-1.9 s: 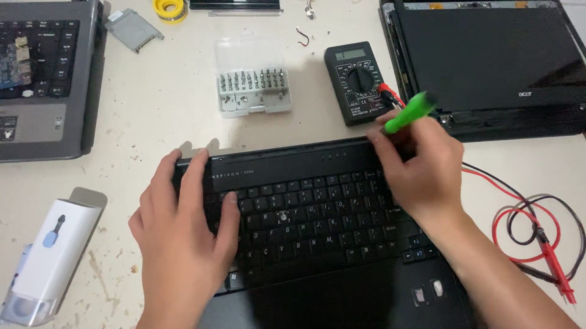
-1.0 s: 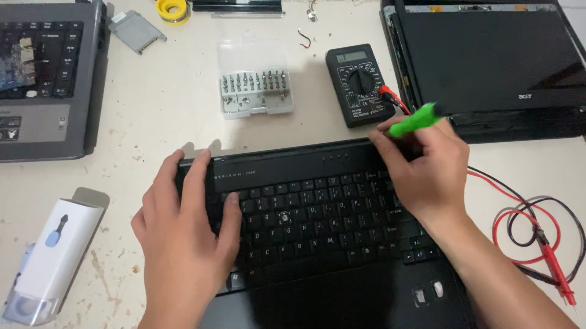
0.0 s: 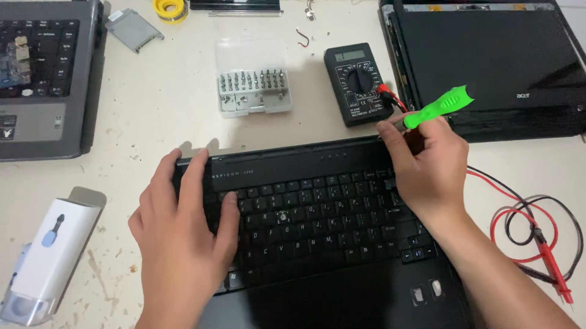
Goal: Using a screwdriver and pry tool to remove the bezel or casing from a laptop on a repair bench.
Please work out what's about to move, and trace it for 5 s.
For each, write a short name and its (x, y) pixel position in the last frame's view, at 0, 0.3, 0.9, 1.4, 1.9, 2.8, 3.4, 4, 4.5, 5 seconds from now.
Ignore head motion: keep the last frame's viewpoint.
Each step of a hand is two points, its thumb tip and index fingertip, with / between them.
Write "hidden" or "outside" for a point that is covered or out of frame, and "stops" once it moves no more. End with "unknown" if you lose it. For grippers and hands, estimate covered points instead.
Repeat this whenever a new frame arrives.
green-handled screwdriver: (428, 113) (407, 125) (409, 125) (429, 117) (404, 131) (434, 115) (410, 127) (411, 123) (412, 123) (436, 145)
right hand: (385, 127)/(387, 124) (372, 134)/(378, 133) (374, 134)/(379, 133) (384, 127)/(387, 127) (371, 134)/(377, 134) (387, 126)/(385, 130) (373, 135)/(377, 134) (386, 135)/(389, 108) (392, 170)/(434, 100) (409, 148)/(412, 139)

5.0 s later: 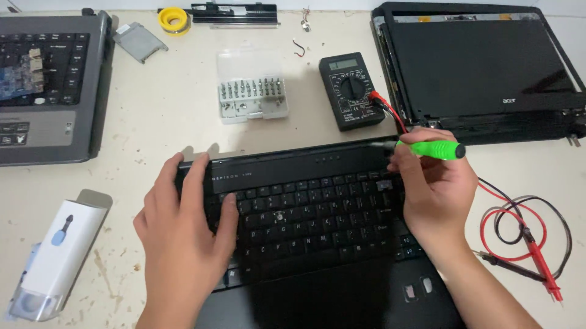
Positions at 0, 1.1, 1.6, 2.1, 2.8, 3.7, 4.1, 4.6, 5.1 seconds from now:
green-handled screwdriver: (424, 148) (400, 140) (404, 131) (428, 127) (395, 136) (412, 130) (398, 136) (395, 137) (420, 128)
right hand: (399, 151)/(402, 143) (378, 146)/(380, 134) (386, 141)/(383, 125) (409, 137)/(410, 120) (379, 148)/(374, 130) (395, 141)/(388, 129) (382, 141)/(380, 129) (379, 146)/(374, 134) (400, 141)/(396, 133)

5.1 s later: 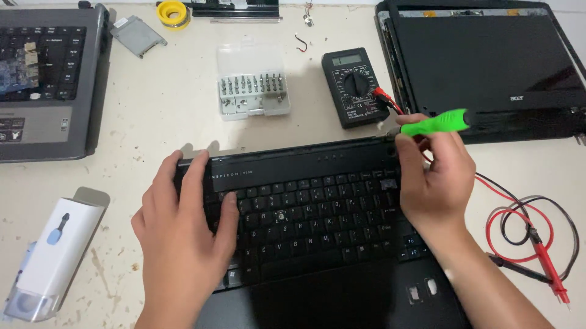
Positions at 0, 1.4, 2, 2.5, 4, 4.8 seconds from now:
green-handled screwdriver: (426, 126) (448, 121) (405, 128) (400, 131) (406, 124) (418, 124)
right hand: (404, 139)/(400, 131) (420, 132)/(415, 118) (387, 140)/(383, 128) (383, 141)/(382, 126) (390, 139)/(383, 124) (390, 136)/(389, 130)

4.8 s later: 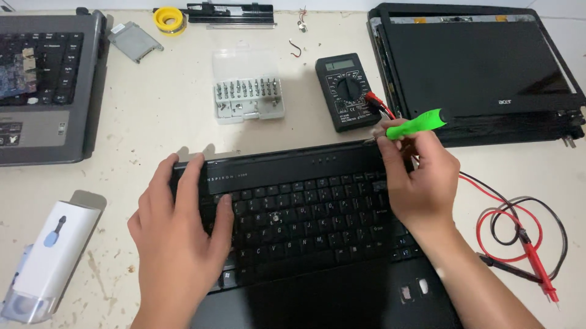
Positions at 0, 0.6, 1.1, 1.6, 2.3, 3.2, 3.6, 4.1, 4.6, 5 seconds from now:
green-handled screwdriver: (408, 128) (395, 133) (420, 137) (398, 135) (391, 135) (413, 135) (421, 132) (409, 137) (408, 137) (403, 146)
right hand: (381, 139)/(381, 133) (373, 145)/(370, 130) (386, 141)/(400, 128) (375, 150)/(378, 127) (374, 151)/(379, 118) (384, 145)/(394, 122) (388, 140)/(394, 129) (380, 145)/(385, 132) (379, 141)/(393, 130) (373, 147)/(384, 136)

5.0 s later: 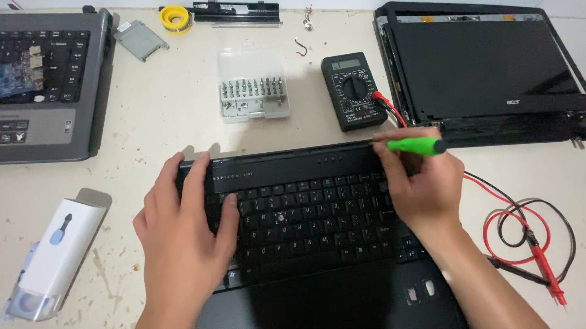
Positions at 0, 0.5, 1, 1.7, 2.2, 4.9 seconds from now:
green-handled screwdriver: (409, 145) (418, 141) (410, 129) (413, 126) (410, 130) (401, 129)
right hand: (379, 146)/(391, 135) (387, 142)/(399, 135) (383, 145)/(384, 126) (386, 139)/(386, 129) (386, 143)/(386, 124) (374, 142)/(378, 129)

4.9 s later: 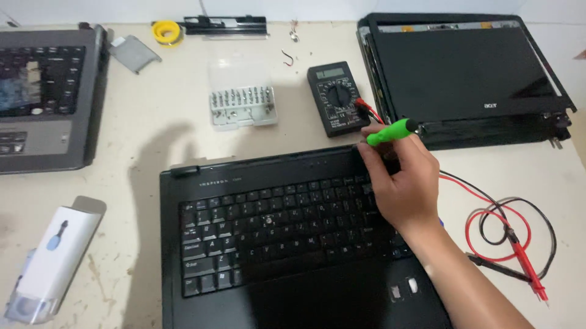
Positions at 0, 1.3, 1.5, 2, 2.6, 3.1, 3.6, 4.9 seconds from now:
green-handled screwdriver: (387, 133) (380, 138) (394, 130) (391, 125) (399, 133) (392, 145) (401, 147) (408, 142)
right hand: (362, 146)/(365, 134) (366, 149)/(368, 135) (368, 145)/(372, 131) (366, 148)/(371, 135) (361, 148)/(363, 140) (362, 151)/(362, 144) (364, 150)/(363, 148) (382, 139)/(375, 141)

